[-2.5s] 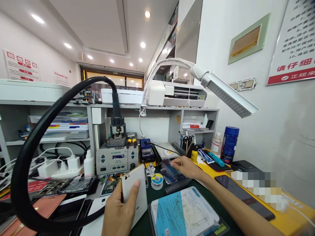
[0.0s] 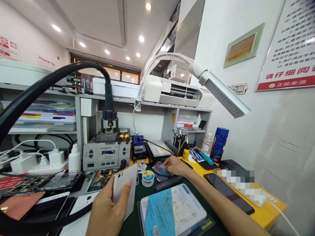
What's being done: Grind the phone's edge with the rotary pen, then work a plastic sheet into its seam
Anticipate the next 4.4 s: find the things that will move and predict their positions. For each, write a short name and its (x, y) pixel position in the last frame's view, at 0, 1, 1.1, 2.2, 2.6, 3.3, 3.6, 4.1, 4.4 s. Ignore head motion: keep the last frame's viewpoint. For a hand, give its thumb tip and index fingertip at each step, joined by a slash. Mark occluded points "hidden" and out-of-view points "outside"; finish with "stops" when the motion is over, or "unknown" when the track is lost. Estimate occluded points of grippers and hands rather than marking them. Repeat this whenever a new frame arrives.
clear plastic pry card: hidden hidden hidden hidden hidden (168, 162) (166, 157) (174, 192) (175, 202)
right hand: (161, 169)/(162, 168) (155, 171)/(156, 166) (155, 170)/(157, 164) unknown

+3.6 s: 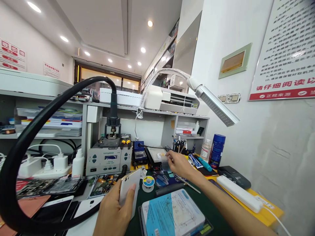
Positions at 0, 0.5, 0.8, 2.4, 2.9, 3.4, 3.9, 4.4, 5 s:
white smartphone: (129, 195) (129, 195) (129, 195) hidden hidden (128, 196) (128, 196) (127, 199) (122, 202)
clear plastic pry card: (166, 163) (174, 197) (175, 207) (175, 207) (177, 205) (167, 194) (161, 170) (142, 188) (135, 199)
right hand: (165, 161)/(166, 157) (170, 188)/(168, 186) (157, 179)/(158, 174) (167, 207)/(163, 193) (183, 222)/(165, 195) (176, 207)/(159, 181) (163, 171)/(163, 179) (147, 182)/(142, 181) (139, 192)/(124, 183)

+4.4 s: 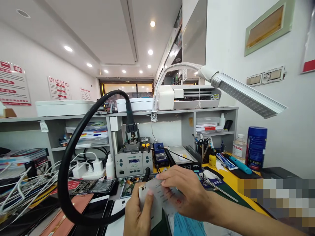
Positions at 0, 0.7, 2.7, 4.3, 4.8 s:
clear plastic pry card: (162, 195) (158, 205) (153, 207) hidden hidden
left hand: (152, 187)/(152, 187) (151, 190)/(151, 197) unknown
right hand: (167, 189)/(161, 189) (161, 198)/(144, 189) (160, 196)/(147, 189) unknown

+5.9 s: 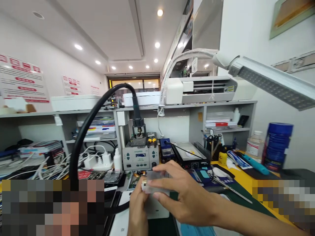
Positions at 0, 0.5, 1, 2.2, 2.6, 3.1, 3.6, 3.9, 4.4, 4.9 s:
clear plastic pry card: (157, 183) (159, 185) (159, 184) (159, 185) (166, 173) (161, 174) (165, 181) (161, 175) (160, 179) (160, 179)
left hand: (149, 184)/(153, 182) (148, 186)/(152, 181) (148, 187)/(150, 189) (148, 187)/(150, 189) (148, 186)/(151, 188) (149, 187)/(148, 187) (150, 187)/(150, 189) (150, 186)/(153, 192) stops
right hand: (157, 195)/(145, 187) (158, 198)/(148, 188) (158, 197)/(148, 187) (160, 199)/(149, 187) (163, 177)/(154, 172) (159, 167)/(158, 169) (161, 195)/(155, 178) (158, 185)/(152, 177) (159, 190)/(149, 185) (159, 191)/(149, 185)

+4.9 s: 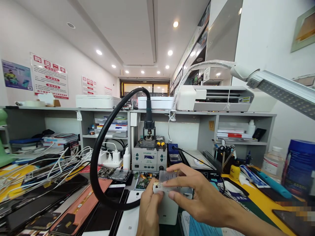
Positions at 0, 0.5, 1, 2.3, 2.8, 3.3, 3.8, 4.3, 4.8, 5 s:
white smartphone: (166, 204) (166, 204) (165, 204) (166, 198) (166, 198) (165, 198) (165, 200) (165, 202) stops
clear plastic pry card: (173, 182) (173, 182) (173, 176) (175, 175) (175, 176) (171, 174) (171, 176) (172, 181) stops
left hand: (162, 188)/(165, 193) (161, 187)/(165, 190) (160, 186)/(164, 191) (161, 185)/(163, 177) (161, 186)/(164, 178) (162, 184)/(159, 178) (159, 183)/(161, 184) stops
right hand: (171, 193)/(161, 186) (171, 193)/(163, 185) (172, 185)/(165, 176) (167, 176)/(168, 173) (167, 176)/(168, 173) (171, 183)/(163, 178) (172, 187)/(161, 182) (175, 192)/(163, 187) stops

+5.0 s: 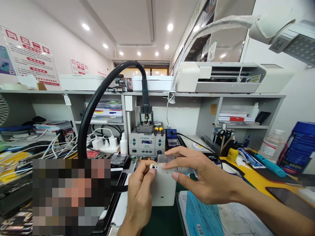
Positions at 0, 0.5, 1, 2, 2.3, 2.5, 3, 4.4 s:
clear plastic pry card: (171, 164) (172, 164) (171, 166) (171, 167) (172, 170) (172, 168) (172, 169) (178, 147)
right hand: (175, 176)/(162, 172) (175, 177)/(162, 171) (176, 180)/(162, 173) (176, 181)/(162, 175) (176, 182)/(161, 176) (176, 183)/(161, 176) (176, 184)/(161, 177) (183, 137)/(172, 146)

